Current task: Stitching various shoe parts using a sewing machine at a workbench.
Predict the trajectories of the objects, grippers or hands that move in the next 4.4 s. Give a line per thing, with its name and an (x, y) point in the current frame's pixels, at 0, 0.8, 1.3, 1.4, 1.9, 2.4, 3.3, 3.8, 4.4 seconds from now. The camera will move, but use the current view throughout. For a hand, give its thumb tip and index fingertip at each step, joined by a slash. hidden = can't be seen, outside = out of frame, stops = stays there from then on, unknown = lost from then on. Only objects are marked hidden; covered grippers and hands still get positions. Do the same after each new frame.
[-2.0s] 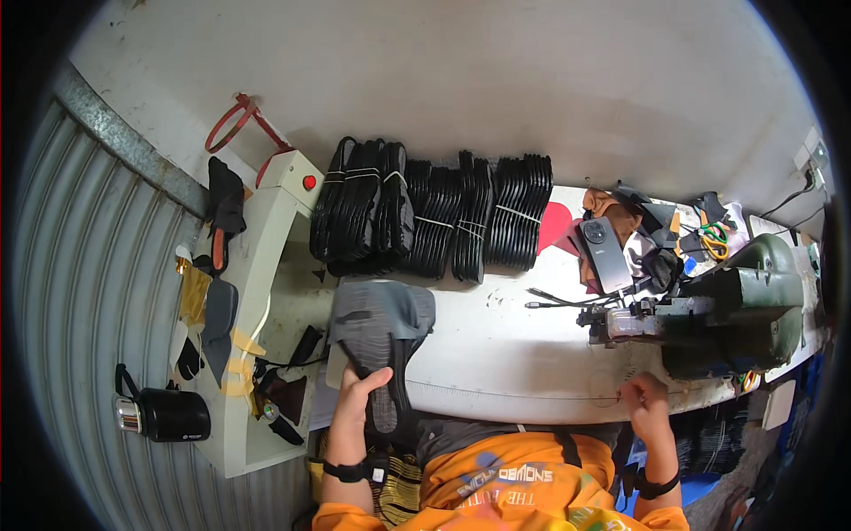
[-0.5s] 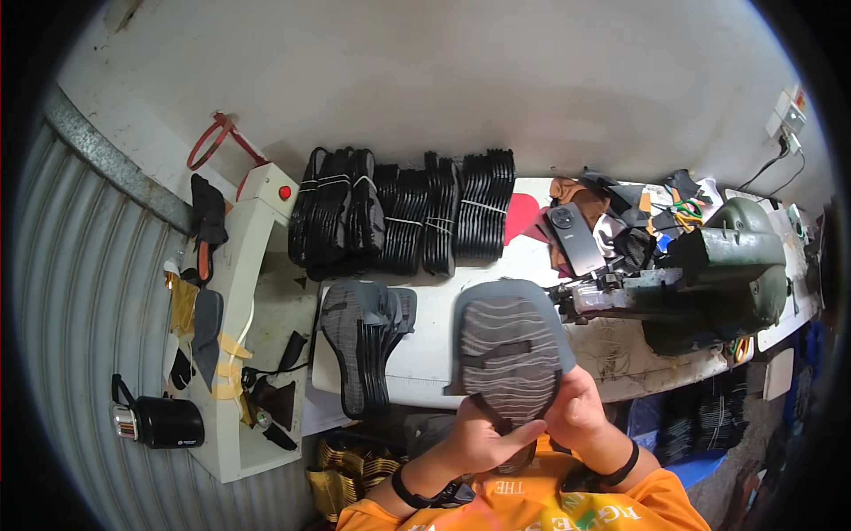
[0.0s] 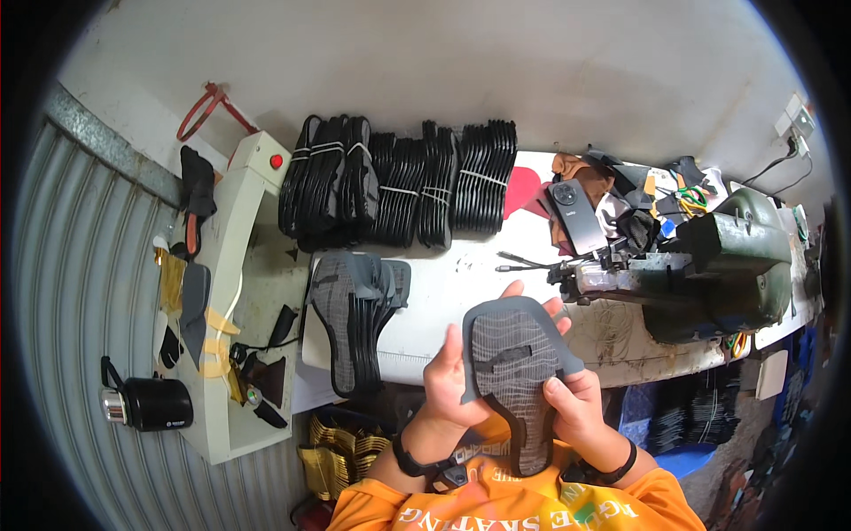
grey patterned insole with black edge: (516, 376) (598, 420) (507, 373) (506, 373) (509, 372) stops
plain grey toe cover piece: (511, 307) (477, 335) (480, 304) (480, 305) (488, 307) (489, 309) (502, 289) (493, 307) (499, 297)
left hand: (447, 319)/(524, 284) (415, 315)/(463, 273) (415, 332)/(483, 276) (414, 334)/(481, 278) unknown
right hand: (546, 386)/(530, 361) (532, 459)/(543, 416) (508, 427)/(543, 381) (506, 429)/(542, 383) (507, 430)/(542, 379) (511, 428)/(543, 375) (565, 372)/(557, 351) (559, 382)/(566, 367) (559, 372)/(539, 371)

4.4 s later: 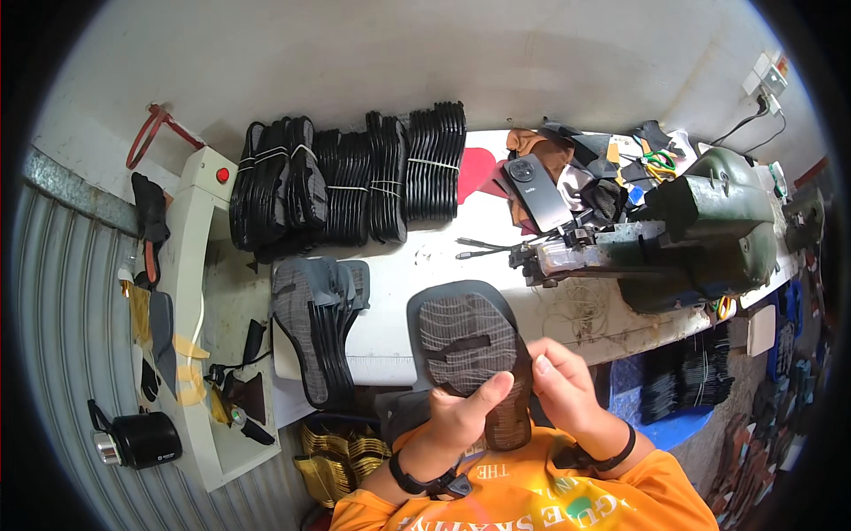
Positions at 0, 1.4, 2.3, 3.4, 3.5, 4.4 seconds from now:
grey patterned insole with black edge: (479, 361) (518, 318) (538, 270) (516, 275) (519, 281) (542, 291)
left hand: (503, 374)/(502, 357) (536, 317)/(530, 257) (550, 279)/(575, 218) (526, 257)/(505, 241) (527, 262)/(502, 251) (537, 255)/(535, 287)
right hand: (534, 362)/(512, 363) (581, 332)/(570, 317) (566, 322)/(559, 329) (564, 277)/(561, 309) (565, 275)/(562, 307) (571, 292)/(573, 320)

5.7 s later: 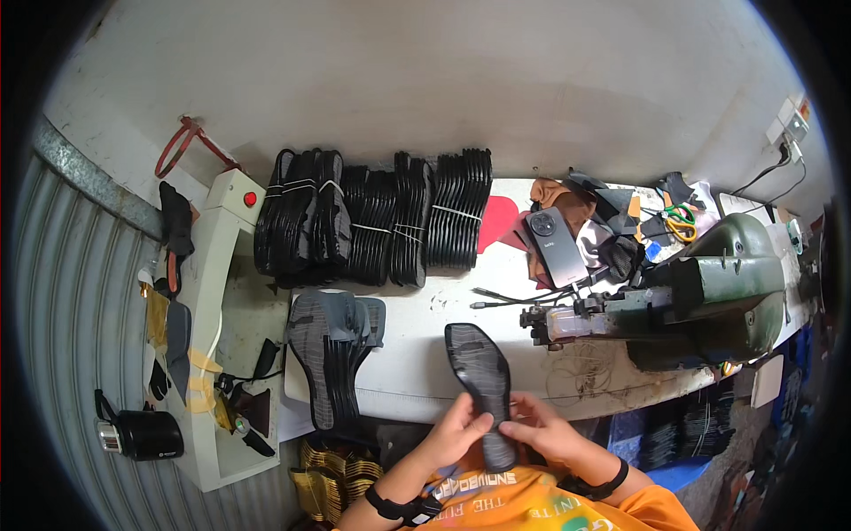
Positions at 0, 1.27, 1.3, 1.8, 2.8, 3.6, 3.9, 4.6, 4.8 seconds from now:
grey patterned insole with black edge: (483, 385) (598, 358) (598, 358) (598, 358) (598, 358) (598, 358) (598, 358) hidden hidden
grey patterned insole with black edge: (311, 348) (485, 381) (509, 380) (563, 393) (548, 399) (545, 364) (539, 352) (546, 324) (538, 313)
left hand: (491, 417)/(491, 397) (524, 430)/(507, 403) (552, 433)/(542, 406) (514, 400)/(564, 381) (535, 399)/(544, 365) (538, 388)/(527, 355) (553, 367)/(561, 273) (558, 336)/(582, 281) (555, 323)/(570, 280)
right hand: (503, 426)/(503, 403) (579, 426)/(564, 390) (587, 423)/(566, 381) (597, 408)/(576, 393) (580, 401)/(550, 377) (556, 403)/(547, 386) (574, 382)/(562, 371) (564, 380)/(556, 383) (559, 364)/(553, 375)

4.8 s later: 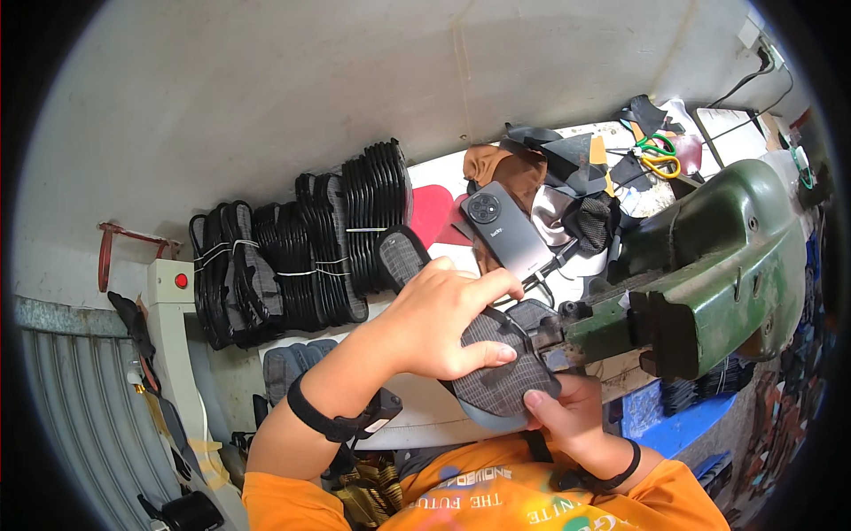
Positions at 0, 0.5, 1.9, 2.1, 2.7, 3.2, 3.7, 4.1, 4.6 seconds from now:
grey patterned insole with black edge: (481, 345) (467, 355) (506, 377) (505, 398) (567, 367) stops
grey patterned insole with black edge: (279, 376) (279, 376) (279, 376) (279, 376) (296, 394) (299, 404) (501, 413) (503, 408) (497, 431)
left hand: (503, 357)/(515, 295) (483, 349)/(471, 316) (485, 336)/(495, 365) (473, 373)/(485, 387) (314, 428)/(276, 423) (340, 436)/(309, 437) (509, 507)/(514, 462) (523, 475)/(513, 447) (446, 430)/(493, 398)
right hand: (523, 393)/(519, 403) (521, 365)/(522, 395) (546, 353)/(552, 385) (539, 376)/(552, 404) (557, 409)/(589, 352) (549, 408)/(551, 383) (528, 420)/(484, 406) (541, 432)/(535, 427) (527, 463)/(492, 443)

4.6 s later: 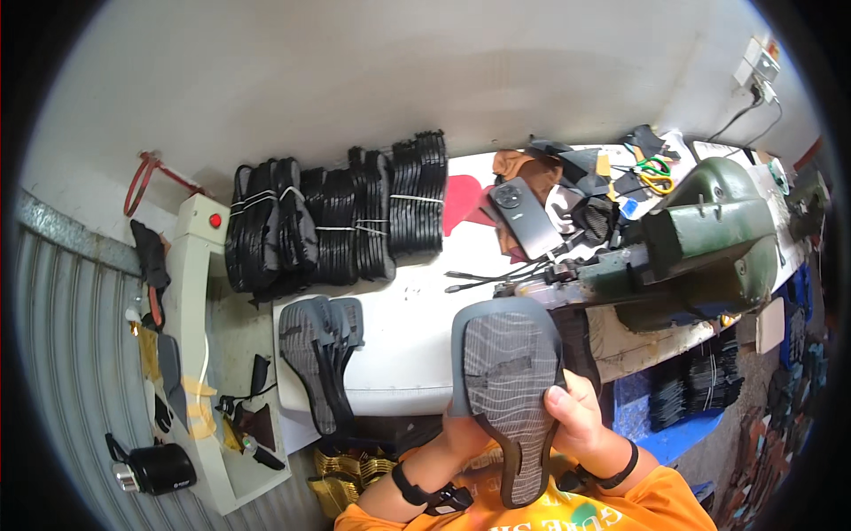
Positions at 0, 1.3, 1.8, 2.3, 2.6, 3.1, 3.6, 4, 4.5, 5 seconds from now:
grey patterned insole with black edge: (512, 385) (520, 326) (535, 280) (517, 269) (509, 273) (505, 296) (513, 310) (530, 315) (525, 312) (504, 365)
left hand: (468, 374)/(509, 354) (518, 340)/(536, 277) (541, 316)/(558, 250) (527, 291)/(528, 258) (517, 277)/(508, 259) (507, 292)/(485, 289) (503, 301)/(473, 323) (517, 302)/(525, 333) (507, 284)/(516, 320) (468, 398)/(471, 397)
right hand: (550, 391)/(516, 377) (561, 365)/(556, 367) (559, 359)/(550, 373) (543, 345)/(540, 357) (541, 325)/(541, 350) (547, 315)/(547, 347) (551, 310)/(548, 341) (553, 333)/(561, 359) (560, 304)/(564, 340) (520, 428)/(543, 359)

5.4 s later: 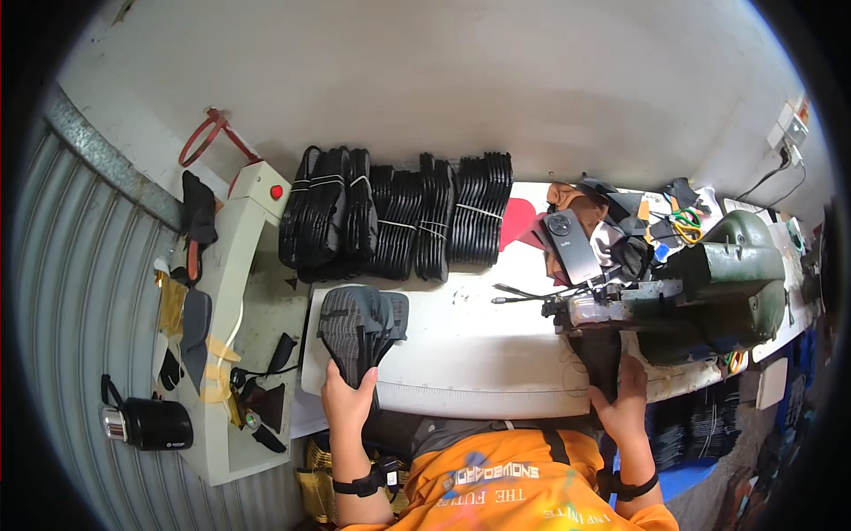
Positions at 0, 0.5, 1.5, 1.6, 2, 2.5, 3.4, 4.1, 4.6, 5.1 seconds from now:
grey patterned insole with black edge: (344, 336) (336, 335) (524, 366) (521, 362) (515, 359) (495, 378) (511, 377) (507, 382) (523, 380) (524, 371)
left hand: (373, 371)/(329, 358) (365, 372)/(329, 365) (531, 428)/(528, 390) (531, 425)/(529, 388) (513, 416)/(518, 392) (390, 357)/(470, 292) (435, 336)/(500, 294) (427, 341)/(501, 297) (458, 377)/(526, 330) (502, 398)/(526, 369)
right hand: (595, 394)/(624, 353) (559, 407)/(563, 391) (560, 379)/(528, 357) (577, 376)/(539, 360) (520, 432)/(524, 380) (503, 448)/(533, 394) (515, 440)/(546, 396) (510, 446)/(545, 401) (513, 440)/(546, 393) (510, 452)/(537, 396)

